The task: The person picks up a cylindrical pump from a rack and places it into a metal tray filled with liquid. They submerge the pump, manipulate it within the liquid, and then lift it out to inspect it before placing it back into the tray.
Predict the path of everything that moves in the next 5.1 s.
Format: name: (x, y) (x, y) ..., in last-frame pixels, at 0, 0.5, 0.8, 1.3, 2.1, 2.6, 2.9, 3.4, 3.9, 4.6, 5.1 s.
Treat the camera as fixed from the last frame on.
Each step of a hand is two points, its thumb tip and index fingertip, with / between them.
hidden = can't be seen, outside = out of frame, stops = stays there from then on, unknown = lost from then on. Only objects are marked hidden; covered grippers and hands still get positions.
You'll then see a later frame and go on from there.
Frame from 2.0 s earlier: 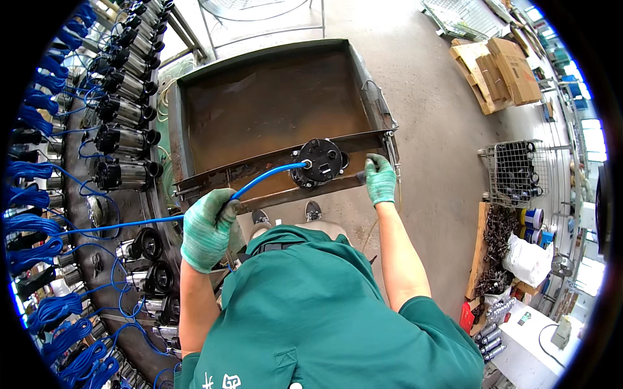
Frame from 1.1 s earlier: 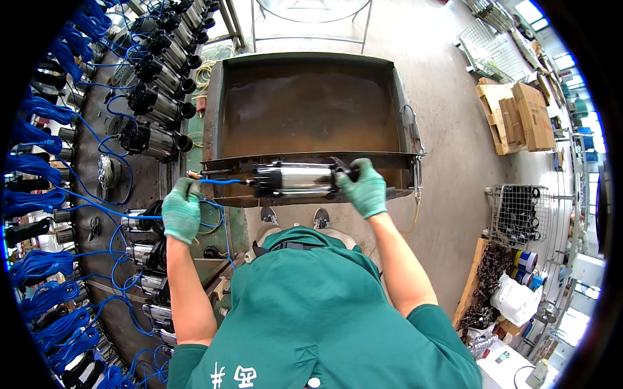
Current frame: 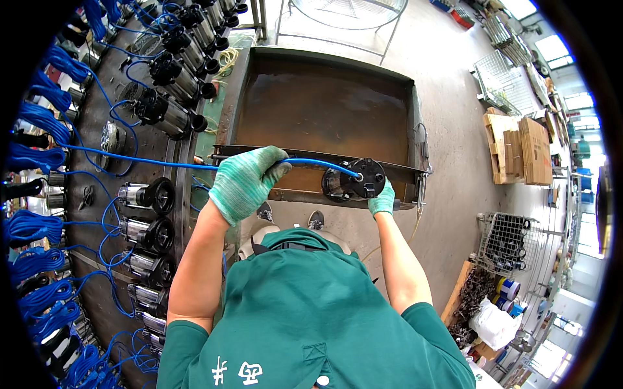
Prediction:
steel and black cylindrical pump with blue cable: (354, 182) (362, 181) (317, 171) (146, 153) (169, 112) hidden hidden hidden hidden hidden hidden
left hand: (285, 167)/(281, 157) (292, 162)/(288, 153) (213, 146)/(208, 142) (90, 151)/(90, 150) (192, 164)/(196, 155) (298, 221)/(304, 220) (324, 237)/(325, 238) (399, 262)/(401, 260) (461, 203)/(459, 200) (418, 164)/(414, 168) (432, 28)/(431, 29)
right hand: (371, 188)/(375, 179) (374, 181)/(379, 171) (368, 184)/(361, 168) (185, 143)/(190, 136) (294, 211)/(297, 209) (278, 345)/(276, 341) (290, 353)/(286, 351) (357, 347)/(349, 345) (438, 307)/(433, 306) (490, 124)/(489, 132) (486, 105)/(487, 111)

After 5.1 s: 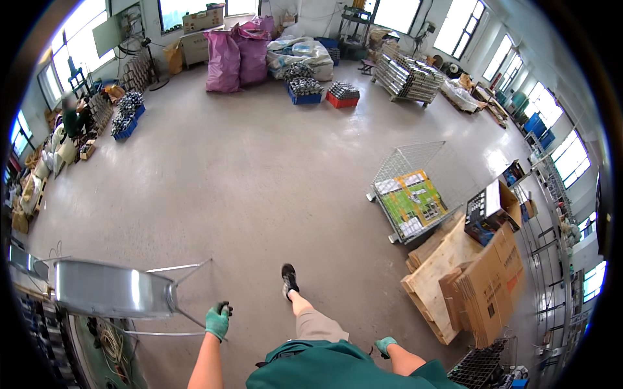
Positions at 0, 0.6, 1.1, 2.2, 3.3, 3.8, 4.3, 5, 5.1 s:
left hand: (226, 306)/(228, 303) (178, 257)/(178, 261) (150, 127)/(152, 128) (165, 69)/(166, 70) (217, 29)/(216, 30) stops
right hand: (376, 343)/(380, 350) (264, 142)/(271, 150) (240, 149)/(244, 155) (197, 48)/(198, 51) (236, 20)/(238, 19) (240, 19)/(242, 16) (240, 18)/(243, 16) (222, 31)/(222, 33) (220, 33)/(220, 36)

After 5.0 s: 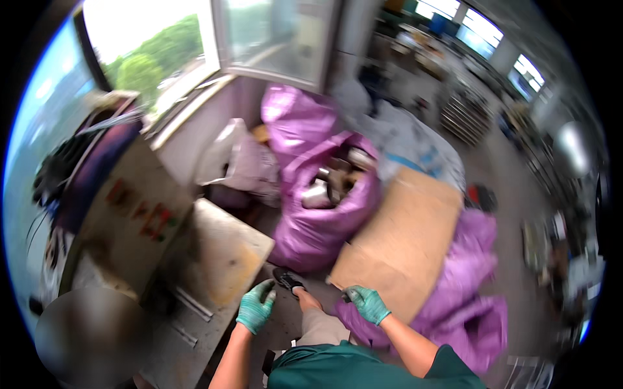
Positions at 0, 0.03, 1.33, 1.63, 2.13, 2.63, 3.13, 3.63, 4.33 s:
left hand: (270, 293)/(269, 283) (276, 296)/(275, 286) (423, 349)/(419, 350) (470, 336)/(469, 338) (501, 322)/(499, 322) (517, 316)/(517, 316) (538, 305)/(537, 306) (542, 307)/(541, 307) (550, 308)/(549, 309)
right hand: (351, 291)/(348, 291) (361, 304)/(359, 304) outside outside (477, 388)/outside (512, 369)/(508, 371) (513, 361)/(511, 362) (535, 350)/(533, 350) (539, 349)/(538, 349)

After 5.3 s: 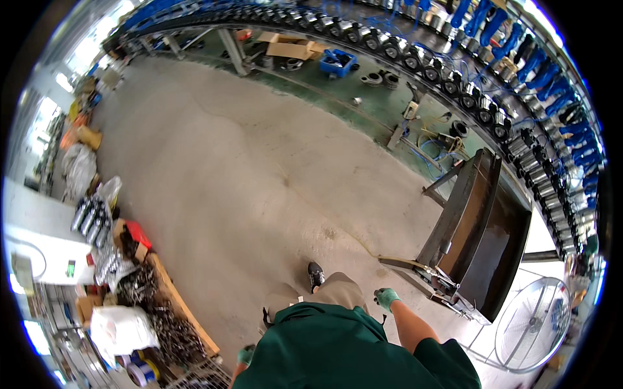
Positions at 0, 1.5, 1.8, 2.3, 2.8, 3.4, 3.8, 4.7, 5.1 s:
large rectangular metal tray on legs: (484, 236) (484, 236) (487, 233) (477, 243) (476, 241) (487, 254) (493, 264) (496, 271) (494, 270)
left hand: (250, 342)/(251, 339) (332, 113)/(333, 116) (433, 122)/(435, 120) (499, 195)/(497, 193) (501, 196)/(499, 191) (514, 212)/(513, 207) (524, 225)/(523, 220) (524, 231)/(522, 228) (525, 232)/(522, 228)
right hand: (375, 293)/(375, 296) (367, 232)/(357, 234) (446, 246)/(437, 248) (468, 280)/(460, 282) (476, 274)/(467, 275) (492, 291)/(482, 293) (503, 303)/(491, 306) (497, 308)/(488, 312) (496, 308)/(486, 313)

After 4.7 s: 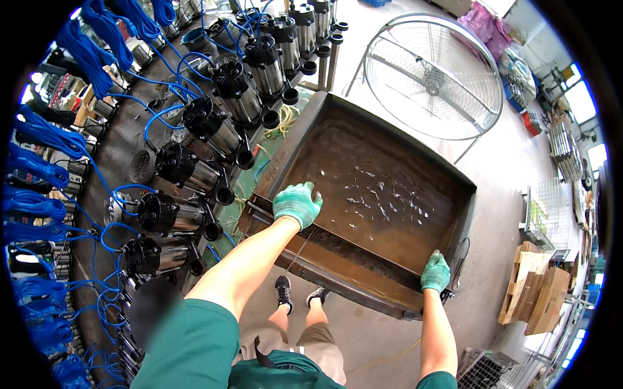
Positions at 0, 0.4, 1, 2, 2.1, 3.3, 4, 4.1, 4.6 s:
steel and black cylindrical pump with blue cable: hidden hidden (139, 263) (318, 269) (326, 268) (316, 241) stops
slim metal rod tool: hidden hidden hidden hidden hidden (433, 305) (420, 294) (389, 295) (374, 285)
left hand: (316, 194)/(308, 189) (319, 195)/(310, 192) (132, 261)/(135, 260) (235, 254)/(263, 266) (253, 241)/(271, 250) (299, 254)/(284, 232) stops
right hand: (436, 251)/(434, 257) (434, 249)/(434, 254) (426, 275)/(415, 274) (359, 298)/(361, 278) (368, 295)/(370, 279) (420, 318)/(426, 321) (419, 307)/(418, 302) (397, 305)/(396, 298) (379, 290)/(377, 283)

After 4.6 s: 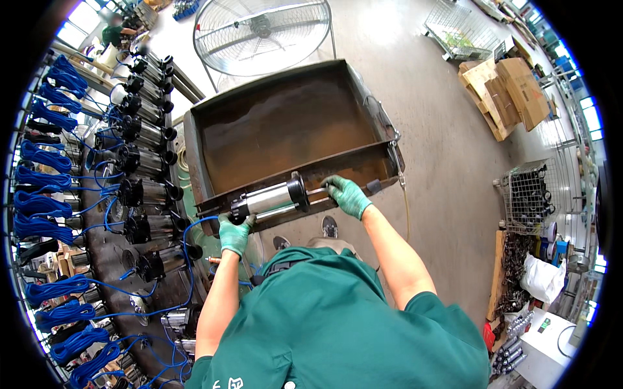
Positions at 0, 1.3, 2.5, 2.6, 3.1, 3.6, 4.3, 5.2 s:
right hand: (328, 190)/(323, 187) (320, 182)/(320, 189) (321, 180)/(315, 186) (321, 180)/(315, 187) (320, 180)/(318, 189) (319, 181)/(314, 186) (322, 180)/(316, 181) (319, 185)/(322, 189)

